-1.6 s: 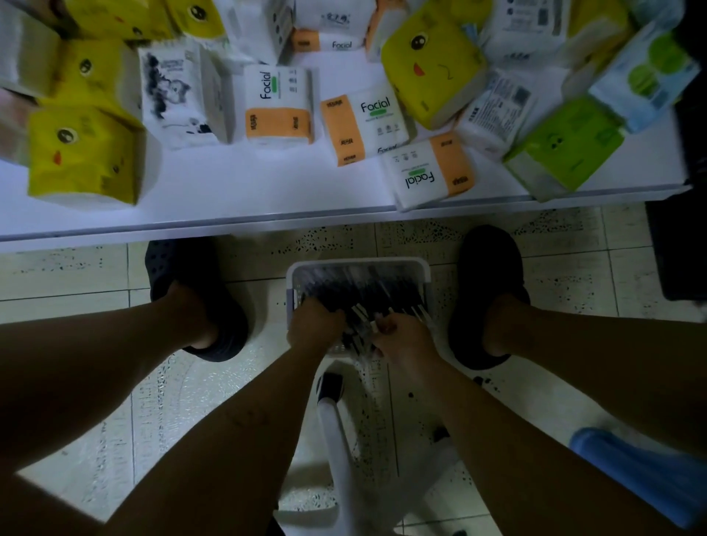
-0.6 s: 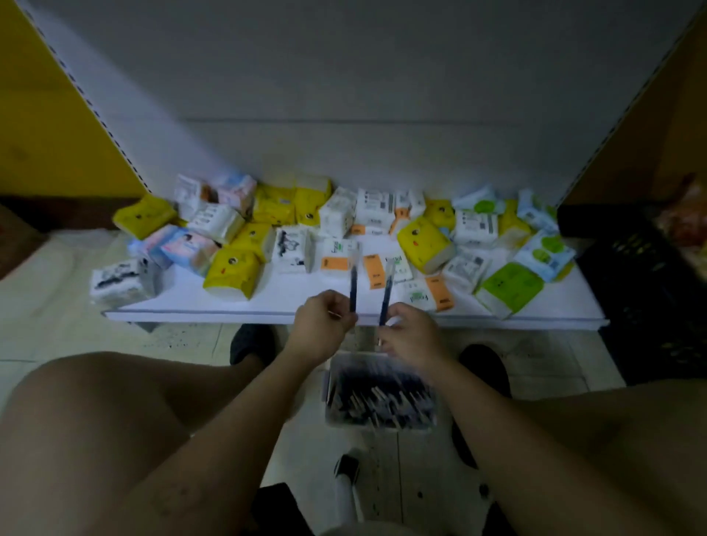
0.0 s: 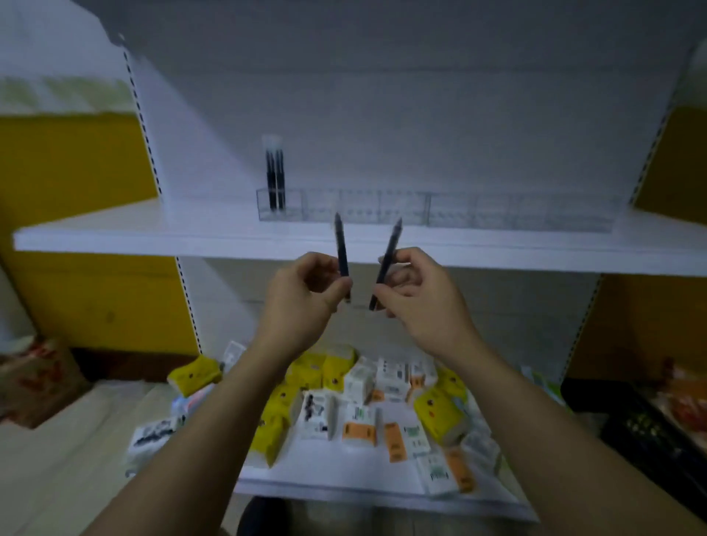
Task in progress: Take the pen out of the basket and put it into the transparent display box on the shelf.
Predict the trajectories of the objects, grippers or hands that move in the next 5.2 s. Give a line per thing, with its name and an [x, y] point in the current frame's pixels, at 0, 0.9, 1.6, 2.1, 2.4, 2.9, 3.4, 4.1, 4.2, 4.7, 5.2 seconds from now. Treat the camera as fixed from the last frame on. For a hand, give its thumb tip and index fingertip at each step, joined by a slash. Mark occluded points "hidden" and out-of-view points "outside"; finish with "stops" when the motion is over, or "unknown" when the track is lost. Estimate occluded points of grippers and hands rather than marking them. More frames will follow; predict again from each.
black pen with clear cap: [341, 250] [244, 124] [258, 151] [263, 163] [265, 167] [267, 169] stops
black pen with clear cap: [388, 257] [299, 135] [283, 143] [279, 158] [276, 158] [275, 165] [275, 167] [278, 173] stops
left hand: [348, 278]/[342, 273] [255, 146]/[251, 137] [266, 172]/[264, 165] [266, 182]/[266, 179] [265, 182]/[266, 184] [269, 177]/[267, 181] [266, 181]/[266, 181] [331, 242]/[325, 228] [346, 281]/[340, 268] [385, 460]/[378, 444] outside
right hand: [371, 284]/[379, 269] [293, 151]/[296, 145] [277, 156]/[282, 152] [273, 172]/[280, 169] [275, 173]/[277, 169] [266, 170]/[279, 166] [272, 177]/[281, 180] [347, 237]/[349, 218] [366, 283]/[366, 264] [399, 469]/[402, 446] outside

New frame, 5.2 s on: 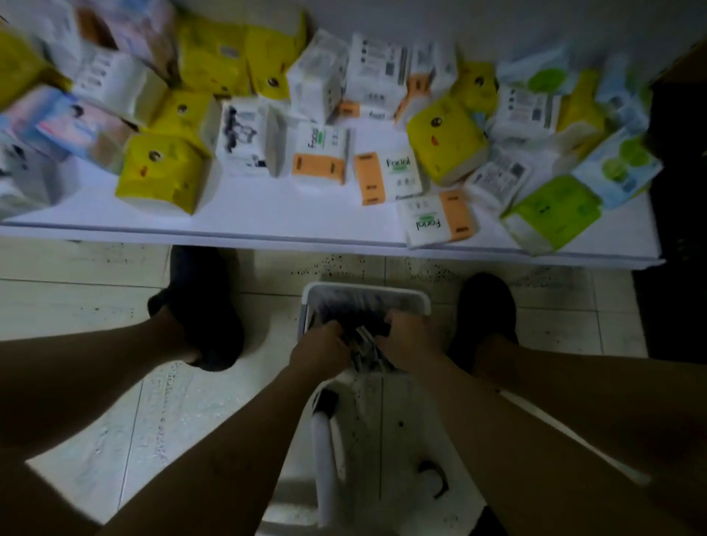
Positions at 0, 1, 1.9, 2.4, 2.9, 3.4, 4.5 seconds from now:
black pen with clear cap: hidden hidden [374, 295] [335, 216] hidden hidden hidden
black pen with clear cap: hidden hidden [389, 327] [395, 227] hidden hidden hidden
left hand: [348, 343]/[348, 341] [348, 339]/[348, 323] [371, 337]/[377, 317] [342, 227]/[331, 229] unknown
right hand: [376, 330]/[383, 328] [404, 332]/[410, 335] [387, 336]/[391, 336] [381, 259]/[391, 255] unknown

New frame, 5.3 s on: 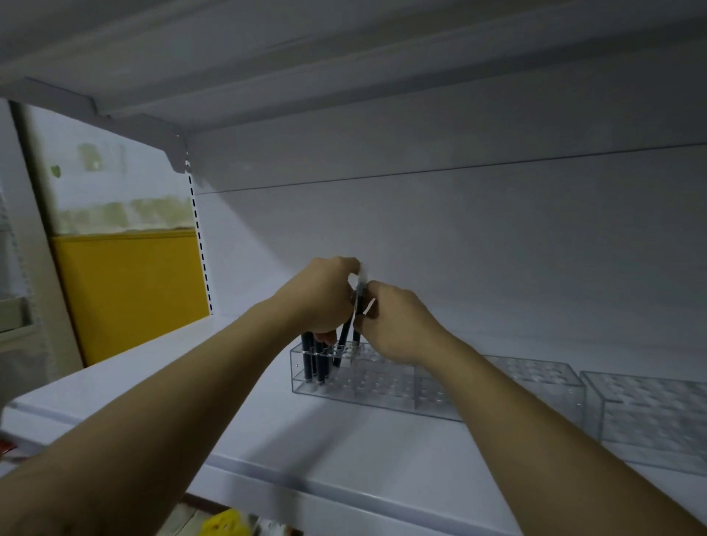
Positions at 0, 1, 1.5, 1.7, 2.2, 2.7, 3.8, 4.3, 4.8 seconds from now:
black pen with clear cap: [349, 318] [342, 310] [339, 315] [342, 316] [346, 320] [327, 326] stops
black pen with clear cap: [360, 313] [360, 311] [359, 315] [360, 313] [359, 322] [343, 327] [337, 322] stops
left hand: [346, 294]/[364, 267] [340, 268]/[343, 264] [342, 269]/[344, 263] [346, 270]/[348, 263] [344, 283]/[348, 276] [320, 284]/[323, 273] [298, 298]/[300, 243] outside outside
right hand: [352, 312]/[352, 300] [354, 314]/[355, 306] [354, 315]/[357, 312] [353, 317]/[356, 315] [351, 333]/[357, 334] [329, 328]/[334, 328] [316, 321]/[347, 279] outside outside

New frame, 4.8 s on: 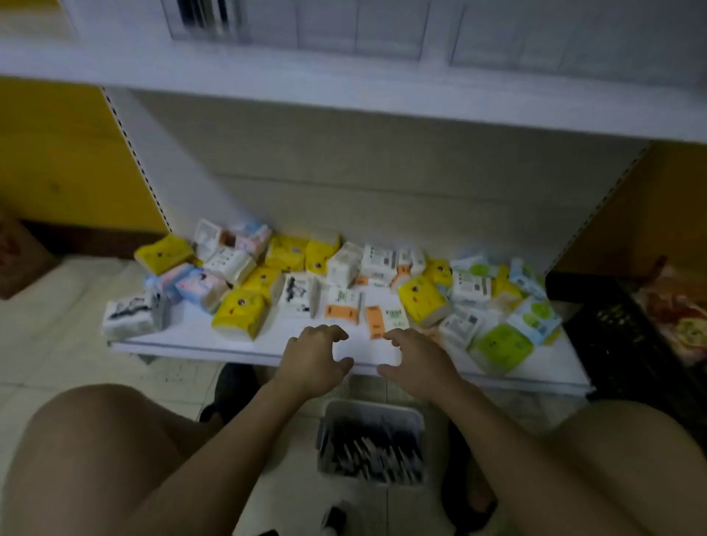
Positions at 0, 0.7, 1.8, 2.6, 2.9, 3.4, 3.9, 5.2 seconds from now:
black pen with clear cap: hidden hidden hidden [343, 421] [317, 356] [234, 65] outside outside
black pen with clear cap: hidden hidden hidden [377, 411] [345, 354] [288, 104] outside outside
left hand: [354, 357]/[347, 332] [357, 459]/[354, 468] [346, 458]/[338, 460] [338, 452]/[340, 452] [322, 390]/[318, 392] [258, 125]/[254, 142] outside outside
right hand: [374, 365]/[383, 331] [391, 449]/[392, 454] [402, 457]/[398, 457] [375, 438]/[374, 440] [341, 389]/[344, 385] [277, 145]/[282, 144] outside outside

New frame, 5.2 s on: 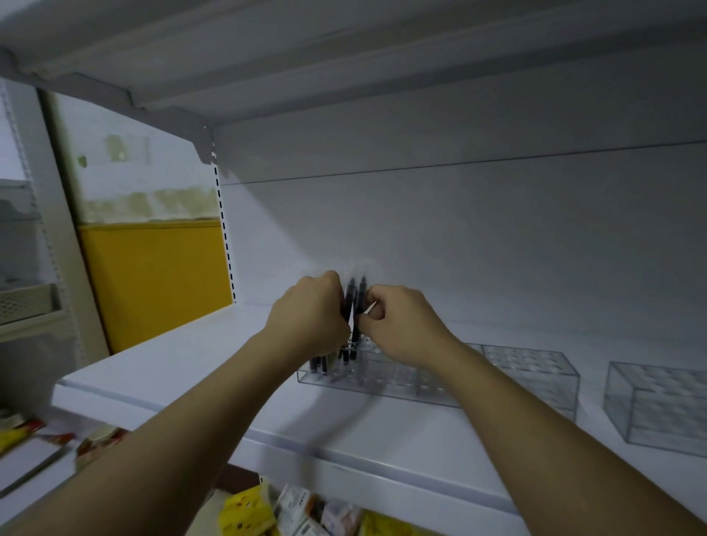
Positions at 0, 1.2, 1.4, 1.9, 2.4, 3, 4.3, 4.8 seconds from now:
black pen with clear cap: [348, 307] [338, 307] [340, 308] [340, 316] [341, 320] [337, 329] stops
black pen with clear cap: [360, 307] [353, 307] [353, 308] [352, 319] [352, 323] stops
left hand: [336, 322]/[335, 302] [338, 289]/[331, 246] [351, 247]/[330, 252] [347, 264]/[336, 265] [339, 279]/[336, 256] [404, 524]/[393, 485] outside outside
right hand: [359, 319]/[361, 320] [349, 313]/[352, 315] [346, 313]/[351, 316] [346, 330]/[354, 331] [345, 329]/[358, 328] outside/[443, 509] outside outside

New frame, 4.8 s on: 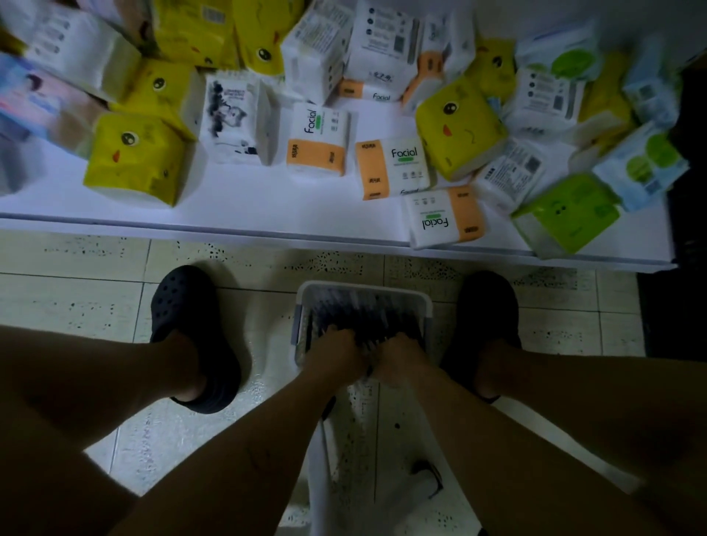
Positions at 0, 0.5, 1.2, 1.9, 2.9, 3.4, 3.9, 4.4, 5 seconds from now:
left hand: [363, 350]/[357, 342] [343, 339]/[334, 319] [349, 315]/[337, 324] unknown
right hand: [370, 361]/[378, 354] [383, 343]/[391, 338] [365, 325]/[373, 334] unknown

